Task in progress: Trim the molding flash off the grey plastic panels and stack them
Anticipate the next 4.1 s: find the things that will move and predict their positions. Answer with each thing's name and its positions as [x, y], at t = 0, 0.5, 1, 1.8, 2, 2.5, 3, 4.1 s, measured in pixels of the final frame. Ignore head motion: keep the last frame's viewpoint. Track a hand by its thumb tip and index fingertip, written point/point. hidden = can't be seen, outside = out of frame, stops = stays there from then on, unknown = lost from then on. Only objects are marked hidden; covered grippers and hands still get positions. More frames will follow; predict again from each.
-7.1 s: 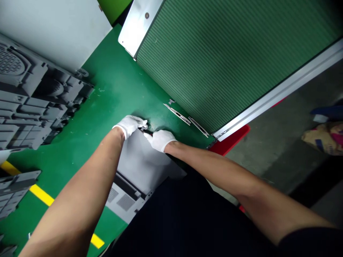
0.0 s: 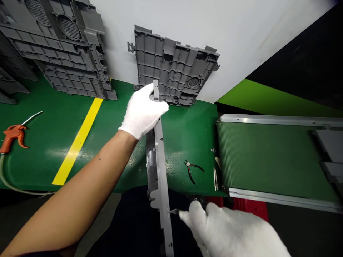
grey plastic panel: [159, 171] [160, 171] [159, 165] [149, 154] [149, 151] [152, 152] [153, 154] [153, 156]
slim metal craft knife: hidden hidden [177, 203] [163, 103] [162, 101] [165, 104] [164, 105] [164, 109]
left hand: [163, 108]/[163, 102] [166, 108]/[163, 103] [164, 108]/[165, 101] [155, 70]/[159, 90] [156, 70]/[159, 90] [162, 73]/[162, 91] [162, 73]/[161, 92] [162, 75]/[159, 92]

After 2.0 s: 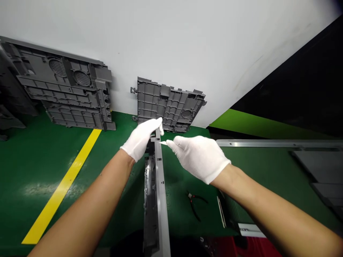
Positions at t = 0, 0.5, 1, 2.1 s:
right hand: [168, 143]/[180, 152] [174, 149]/[183, 154] [175, 152]/[183, 155] [175, 159]/[186, 160]

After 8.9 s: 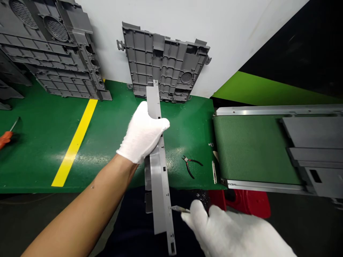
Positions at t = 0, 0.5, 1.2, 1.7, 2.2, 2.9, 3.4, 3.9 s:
grey plastic panel: [159, 170] [158, 171] [156, 170] [145, 168] [143, 150] [144, 152] [144, 153] [146, 155]
slim metal craft knife: hidden hidden [177, 181] [200, 176] [156, 95] [154, 91] [155, 92] [154, 95]
left hand: [165, 124]/[157, 117] [164, 124]/[157, 117] [164, 123]/[155, 117] [152, 85]/[148, 72] [147, 66]/[154, 83] [149, 69]/[153, 85] stops

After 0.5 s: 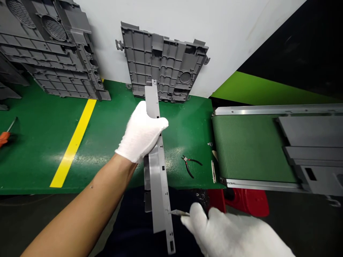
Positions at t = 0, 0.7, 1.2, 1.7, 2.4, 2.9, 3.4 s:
grey plastic panel: [158, 170] [156, 169] [145, 168] [143, 149] [143, 151] [144, 152] [146, 154]
slim metal craft knife: hidden [176, 180] [199, 174] [155, 95] [153, 90] [155, 92] [153, 95]
left hand: [164, 123]/[157, 117] [164, 122]/[155, 116] [151, 84]/[147, 72] [147, 65]/[153, 83] [148, 68]/[152, 85] stops

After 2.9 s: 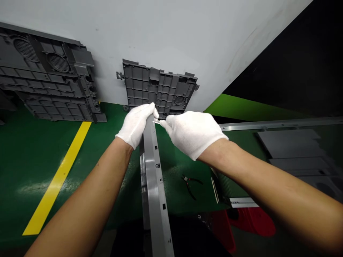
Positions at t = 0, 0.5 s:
right hand: [163, 127]/[174, 130] [162, 128]/[177, 137]

